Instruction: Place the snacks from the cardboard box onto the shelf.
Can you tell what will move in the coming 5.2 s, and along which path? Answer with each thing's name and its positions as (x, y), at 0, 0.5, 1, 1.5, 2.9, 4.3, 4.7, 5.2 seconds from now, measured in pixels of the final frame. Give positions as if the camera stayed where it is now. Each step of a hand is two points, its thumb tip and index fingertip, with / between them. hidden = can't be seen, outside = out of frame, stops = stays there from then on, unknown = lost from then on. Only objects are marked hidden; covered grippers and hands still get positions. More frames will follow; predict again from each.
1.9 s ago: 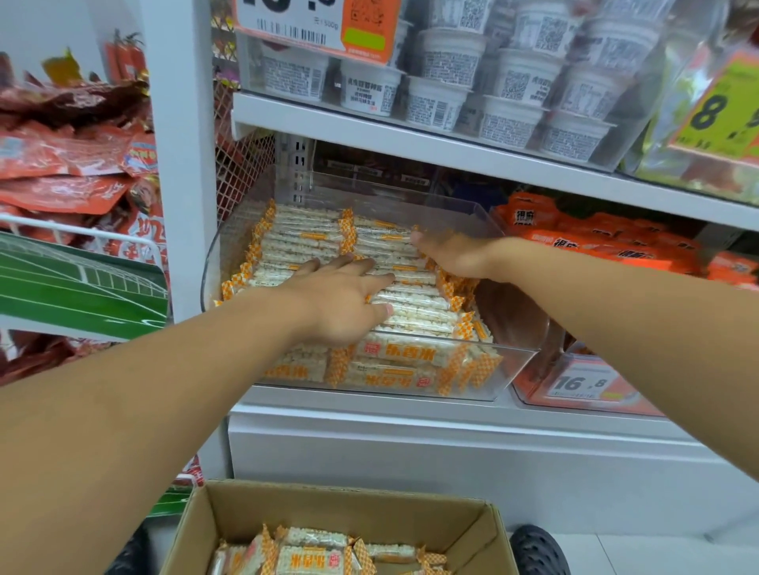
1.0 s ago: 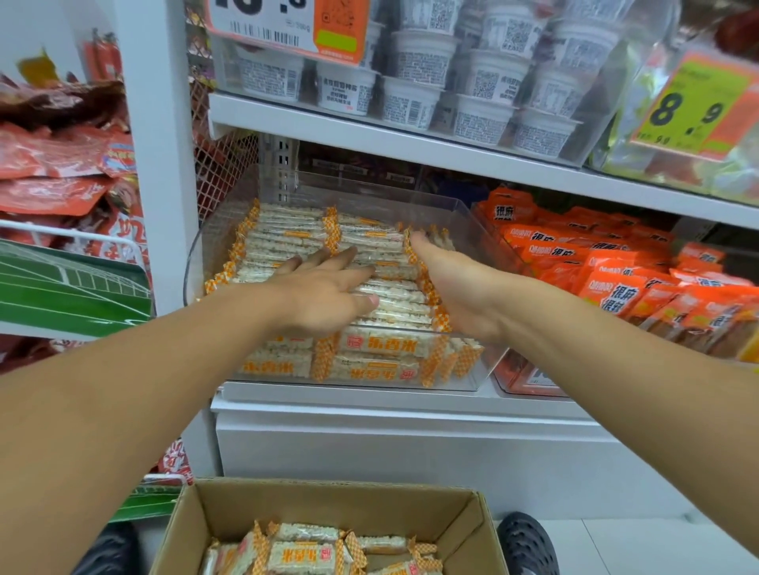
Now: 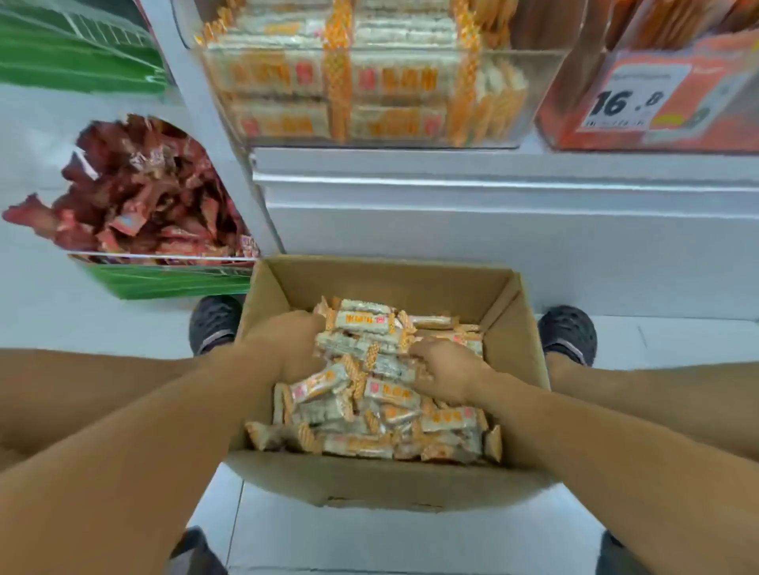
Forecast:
bunch of orange-and-white wrapped rice bars: hidden hidden (369, 404) (373, 400) (382, 356) (354, 309) (394, 222) outside
left hand: (327, 351)/(327, 322) (338, 402)/(319, 361) (367, 384)/(345, 378) (369, 379)/(347, 372) (388, 333)/(387, 341) (351, 265)/(334, 287) (374, 140)/(401, 189) outside
right hand: (405, 373)/(408, 351) (379, 425)/(396, 376) (385, 404)/(412, 408) (389, 403)/(403, 396) (403, 315)/(391, 321) (366, 295)/(368, 283) (393, 201)/(407, 161) outside

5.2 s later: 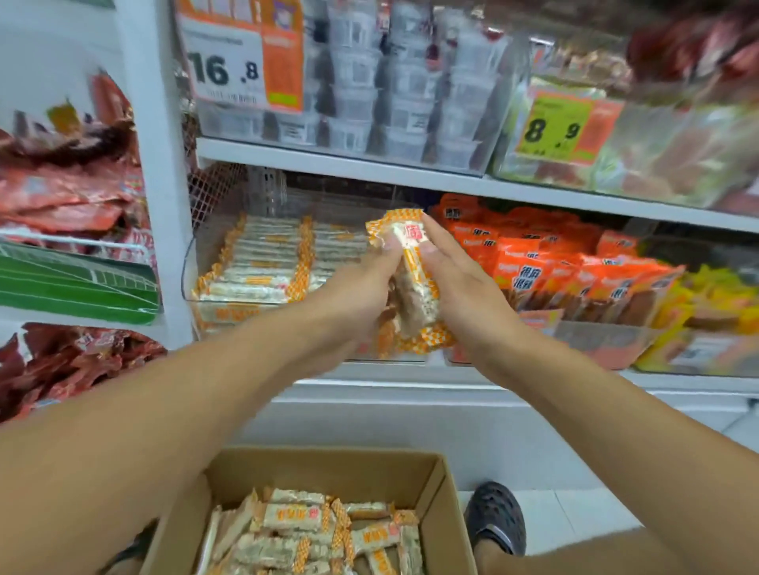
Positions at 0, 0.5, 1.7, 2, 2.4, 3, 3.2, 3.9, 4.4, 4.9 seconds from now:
bunch of orange-and-white wrapped rice bars: (412, 280) (385, 241) (399, 287) (403, 301) hidden hidden hidden hidden hidden hidden
bunch of orange-and-white wrapped rice bars: hidden hidden hidden hidden hidden hidden (269, 569) (299, 551) outside outside
left hand: (401, 232)/(410, 258) (343, 269)/(339, 271) (345, 279)/(343, 259) (338, 375)/(318, 381) outside/(252, 531) outside (279, 546)/(278, 541) (313, 512)/(294, 512) (317, 536)/(266, 511) (311, 544)/(297, 528)
right hand: (419, 241)/(410, 208) (386, 241)/(388, 221) (349, 254)/(373, 251) (334, 374)/(365, 386) outside/(377, 519) outside (327, 563)/(348, 558) (313, 523)/(310, 529) (308, 560)/(300, 545) outside

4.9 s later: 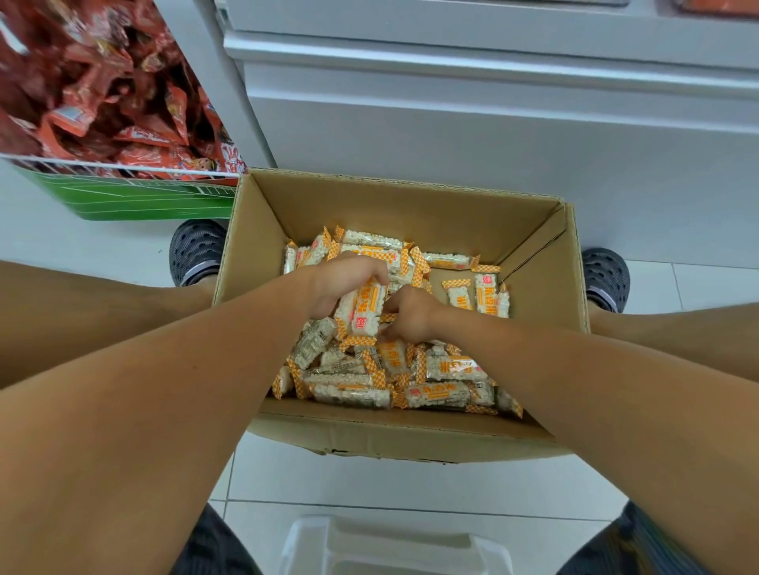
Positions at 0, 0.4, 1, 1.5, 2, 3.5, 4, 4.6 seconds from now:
bunch of orange-and-white wrapped rice bars: (362, 308) (379, 292) (391, 282) hidden outside outside stops
left hand: (390, 282)/(374, 267) (401, 260)/(391, 276) (415, 302)/(403, 235) outside outside outside (333, 330)/(342, 273) (367, 320)/(342, 308)
right hand: (376, 335)/(385, 314) (420, 272)/(408, 265) (419, 283)/(396, 248) outside outside outside (453, 324)/(494, 290) (468, 306)/(484, 292)

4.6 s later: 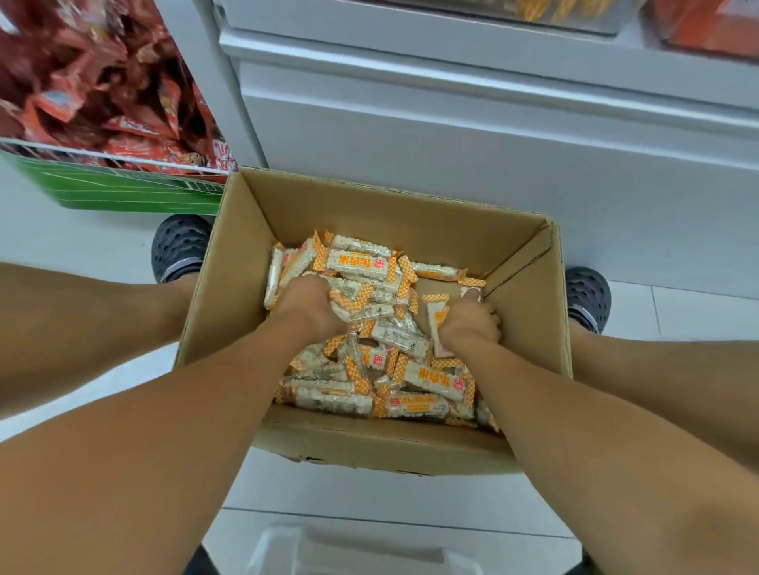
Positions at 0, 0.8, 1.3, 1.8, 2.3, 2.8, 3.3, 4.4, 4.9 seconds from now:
bunch of orange-and-white wrapped rice bars: hidden (338, 315) (384, 304) (379, 307) (371, 311) (423, 110) outside outside outside
left hand: (351, 327)/(326, 313) (369, 282)/(338, 285) (405, 249)/(371, 258) (425, 294)/(397, 294) (404, 280)/(412, 296) outside/(376, 79) outside outside outside
right hand: (453, 317)/(470, 304) (398, 348)/(416, 333) (395, 271)/(391, 273) (412, 218)/(405, 262) (406, 301)/(373, 245) (435, 129)/(437, 108) outside outside outside

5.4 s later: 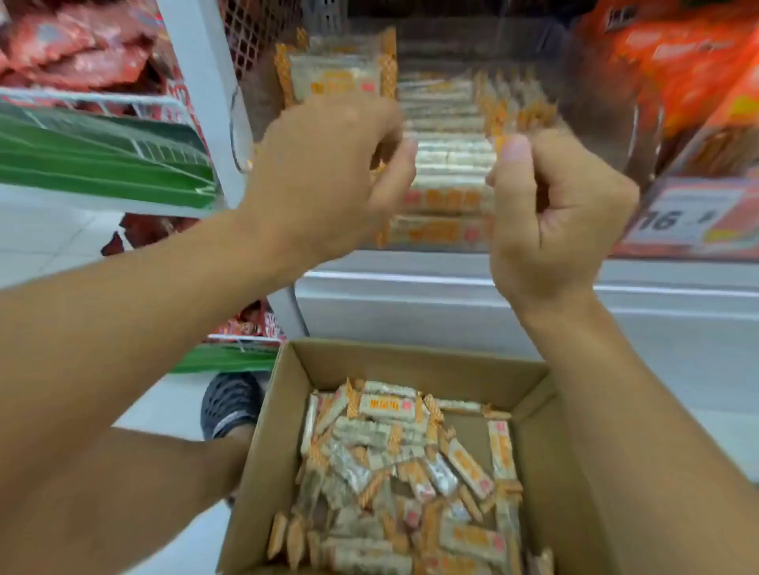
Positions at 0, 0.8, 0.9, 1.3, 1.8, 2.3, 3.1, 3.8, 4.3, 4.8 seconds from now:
bunch of orange-and-white wrapped rice bars: hidden (383, 568) (381, 564) (386, 535) (387, 532) (410, 476) (405, 489) (404, 321) (366, 85) (353, 94)
left hand: (418, 130)/(389, 153) outside/(343, 539) (384, 568)/(345, 540) (387, 494)/(367, 495) (380, 496)/(362, 470) (396, 463)/(375, 436) (420, 484)/(426, 477) (392, 247)/(388, 269) (333, 101)/(343, 34) (339, 101)/(324, 56)
right hand: (528, 128)/(509, 192) (387, 562)/(402, 554) (394, 551)/(403, 549) (416, 546)/(406, 515) (407, 551)/(392, 510) (436, 457)/(429, 451) (419, 463)/(404, 426) (401, 328)/(412, 295) (362, 93)/(391, 68) (347, 115)/(348, 68)

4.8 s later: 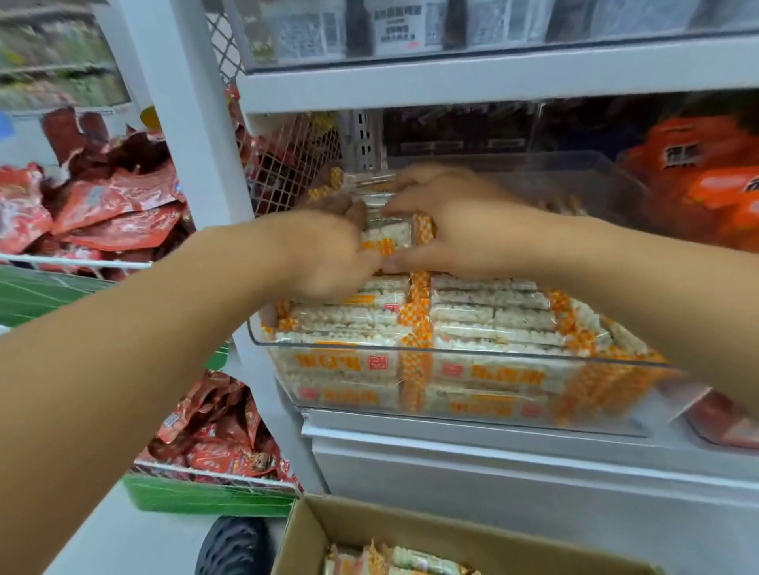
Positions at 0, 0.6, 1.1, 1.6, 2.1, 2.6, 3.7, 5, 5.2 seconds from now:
bunch of orange-and-white wrapped rice bars: (384, 238) (383, 249) (387, 255) (383, 251) (347, 271) (347, 271) (347, 271) (347, 271) hidden
bunch of orange-and-white wrapped rice bars: hidden hidden hidden hidden hidden hidden outside outside (440, 372)
left hand: (369, 248)/(356, 199) (354, 253)/(356, 206) (386, 242)/(377, 199) (383, 243)/(374, 205) outside/(459, 569) outside outside outside/(419, 518) (406, 452)/(388, 299)
right hand: (378, 266)/(380, 213) (418, 259)/(441, 262) (378, 230)/(387, 167) (414, 231)/(400, 186) outside outside outside outside/(452, 540) (477, 456)/(452, 331)

